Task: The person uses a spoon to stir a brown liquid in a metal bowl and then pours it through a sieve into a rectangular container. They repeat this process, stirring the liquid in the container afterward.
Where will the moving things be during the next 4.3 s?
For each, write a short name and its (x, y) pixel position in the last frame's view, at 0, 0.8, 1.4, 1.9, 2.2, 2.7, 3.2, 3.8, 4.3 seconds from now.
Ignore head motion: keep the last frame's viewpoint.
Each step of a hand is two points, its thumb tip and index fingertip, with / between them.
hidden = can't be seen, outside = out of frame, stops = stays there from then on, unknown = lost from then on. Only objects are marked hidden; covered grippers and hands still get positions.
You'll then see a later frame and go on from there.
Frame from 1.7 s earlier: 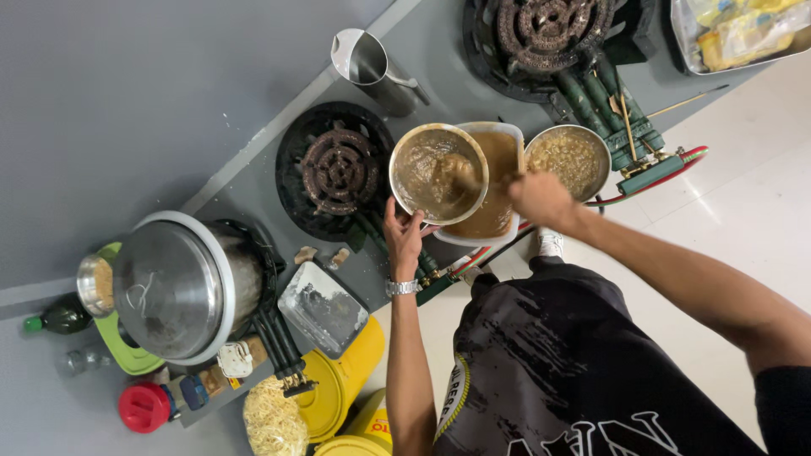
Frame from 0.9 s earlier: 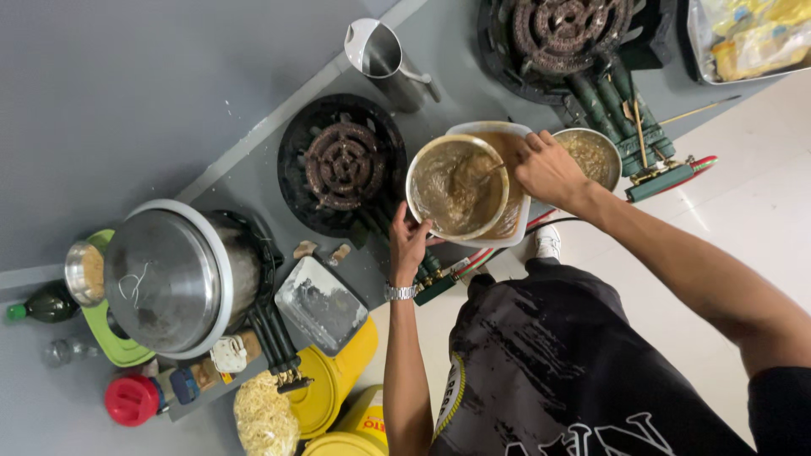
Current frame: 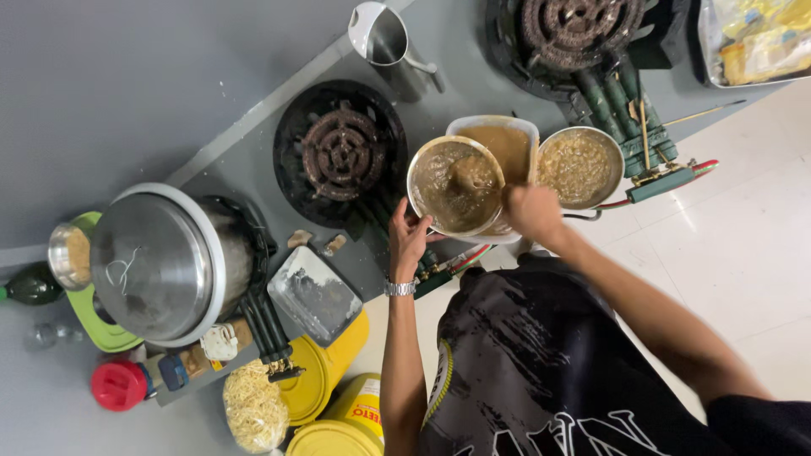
round metal mesh sieve: (456, 186) (452, 187) (463, 179) (460, 178) (458, 176) (465, 170) (460, 164) (464, 162) (465, 174)
metal spoon: (484, 181) (474, 150) (495, 158) (489, 179) (489, 151) (494, 146) (495, 183) (493, 166) (486, 201)
left hand: (429, 215)/(411, 193) (415, 207)/(411, 184) (424, 197)/(427, 182) (428, 199)/(430, 180) (428, 202)/(429, 182) (433, 199)/(432, 180) (438, 197)/(432, 176) (434, 197)/(430, 174) (441, 207)/(434, 185)
right hand: (501, 204)/(512, 207) (520, 153)/(509, 143) (529, 177)/(528, 166) (527, 167)/(519, 153) (539, 164)/(533, 147) (529, 171)/(530, 159) (521, 194)/(517, 185) (531, 182)/(525, 166) (514, 213)/(510, 194)

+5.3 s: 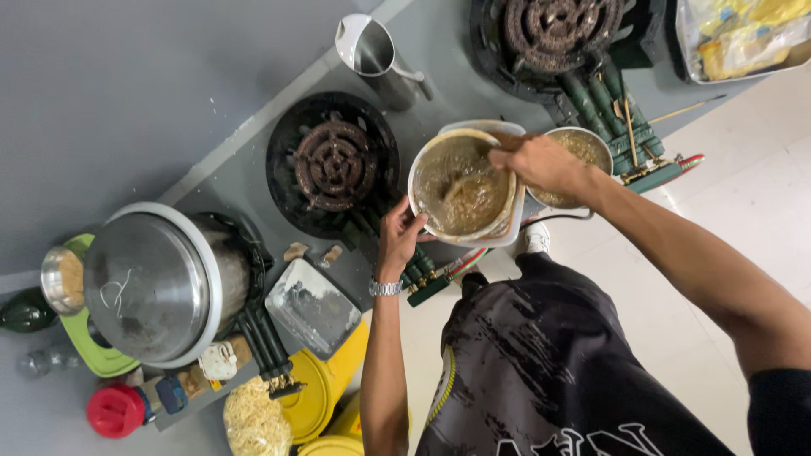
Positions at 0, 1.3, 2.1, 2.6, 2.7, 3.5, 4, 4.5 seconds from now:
round metal mesh sieve: (463, 184) (459, 171) (455, 162) (447, 165) (447, 166) (437, 164) (430, 173) (433, 178)
metal spoon: (471, 168) (487, 203) (490, 162) (483, 191) (477, 196) (462, 185) (459, 207) (474, 164)
left hand: (425, 215)/(423, 193) (447, 203)/(433, 184) (430, 196)/(426, 177) (423, 201)/(415, 176) (420, 203)/(411, 177) (412, 198)/(403, 172) (405, 207)/(395, 182) (403, 207)/(399, 182)
right hand: (506, 161)/(497, 153) (513, 204)/(510, 197) (535, 181)/(525, 162) (505, 202)/(504, 197) (500, 214)/(497, 206) (493, 212)/(483, 191) (497, 221)/(485, 204) (502, 163)/(503, 160)

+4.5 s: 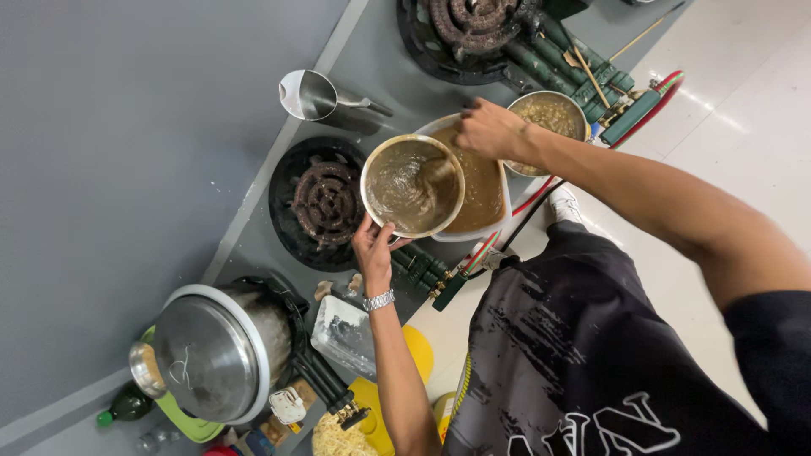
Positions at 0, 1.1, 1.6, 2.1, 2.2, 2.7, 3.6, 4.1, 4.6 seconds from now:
round metal mesh sieve: (412, 186) (407, 185) (409, 183) (416, 185) (416, 184) (422, 174) (546, 88) (542, 99) (526, 104)
metal spoon: (447, 160) (436, 156) (448, 180) (453, 204) (451, 203) (453, 168) (556, 118) (548, 113) (551, 133)
left hand: (392, 222)/(383, 200) (383, 222)/(370, 198) (388, 219)/(376, 196) (402, 217)/(389, 198) (404, 219)/(387, 201) (401, 213)/(391, 193) (499, 135)/(497, 99) (499, 155)/(498, 115) (496, 159)/(483, 127)
right hand: (474, 150)/(474, 147) (465, 163)/(461, 158) (467, 167)/(466, 156) (477, 201)/(464, 183) (474, 204)/(466, 188) (484, 160)/(479, 149) (582, 108)/(586, 115) (571, 109)/(576, 115) (579, 119)/(581, 125)

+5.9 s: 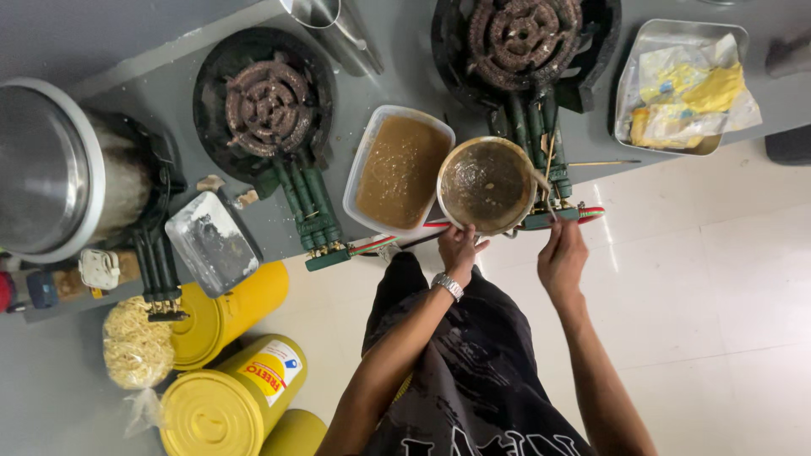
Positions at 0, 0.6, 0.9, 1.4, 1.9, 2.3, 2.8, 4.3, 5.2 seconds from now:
metal spoon: (546, 196) (526, 202) (519, 202) (516, 206) (502, 211) (520, 211) (519, 202) (404, 191) (406, 191)
left hand: (472, 217)/(472, 213) (484, 214)/(489, 217) (488, 214)/(494, 217) (437, 258)/(442, 240) (196, 360)/(282, 367) (341, 237)/(354, 227) (355, 204)/(352, 203) (304, 304)/(308, 304) (287, 315)/(295, 315)
right hand: (554, 223)/(549, 220) (539, 230)/(536, 217) (531, 228)/(527, 225) (528, 242)/(527, 226) (510, 244)/(513, 237) (514, 242)/(510, 240) (523, 232)/(520, 231) (415, 196)/(426, 197) (414, 190)/(430, 195)

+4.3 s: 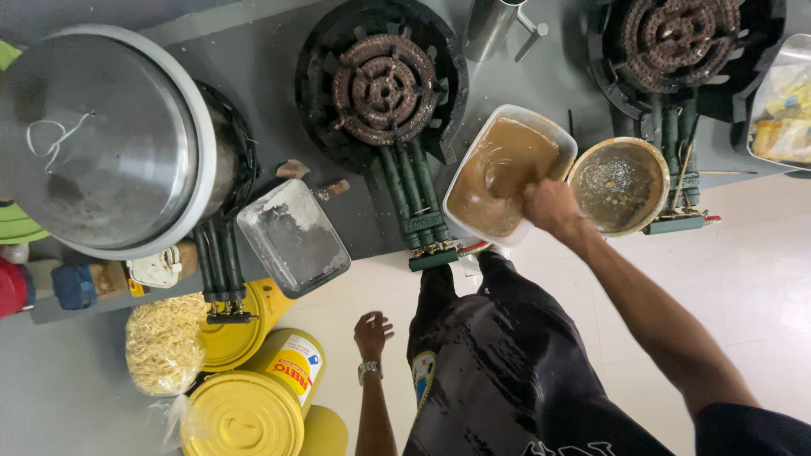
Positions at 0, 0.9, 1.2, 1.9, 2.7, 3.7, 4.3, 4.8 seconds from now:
metal spoon: (509, 186) (513, 186) (516, 197) (497, 204) (506, 172) (499, 202) (512, 185) (525, 211)
left hand: (383, 303)/(382, 302) (362, 314)/(365, 313) (373, 329)/(374, 329) (389, 332)/(390, 331) (394, 334)/(394, 333) (356, 295)/(358, 293) (349, 318)/(352, 317) (348, 301)/(351, 300)
right hand: (526, 192)/(533, 194) (526, 186)/(540, 192) (535, 193)/(545, 201) (519, 226)/(521, 224) (529, 172)/(520, 157) (509, 205)/(517, 218) (518, 199)/(526, 202) (516, 224)/(519, 229)

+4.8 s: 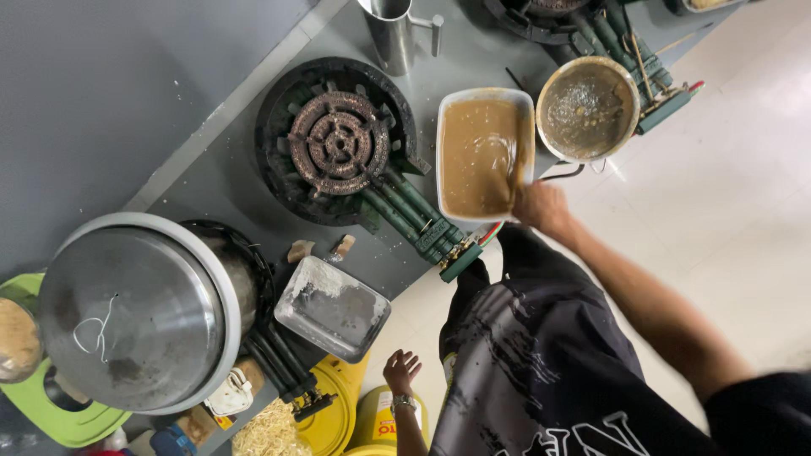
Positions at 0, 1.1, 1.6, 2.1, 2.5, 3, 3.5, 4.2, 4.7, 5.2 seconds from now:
metal spoon: (509, 175) (480, 141) (492, 152) (514, 179) (523, 176) (522, 161) (589, 120) (772, 111) outside outside
left hand: (401, 338)/(403, 335) (426, 334)/(427, 331) (414, 324)/(414, 321) (443, 319)/(442, 317) (444, 235)/(437, 228) (427, 212)/(418, 204) (409, 207)/(396, 192) (435, 199)/(425, 184) (443, 208)/(432, 193) (549, 190)/(538, 178)
right hand: (507, 190)/(514, 193) (496, 163)/(506, 160) (519, 174)/(519, 164) (535, 198)/(533, 178) (546, 189)/(553, 187) (552, 181)/(558, 186) (661, 49)/(667, 79) outside outside outside

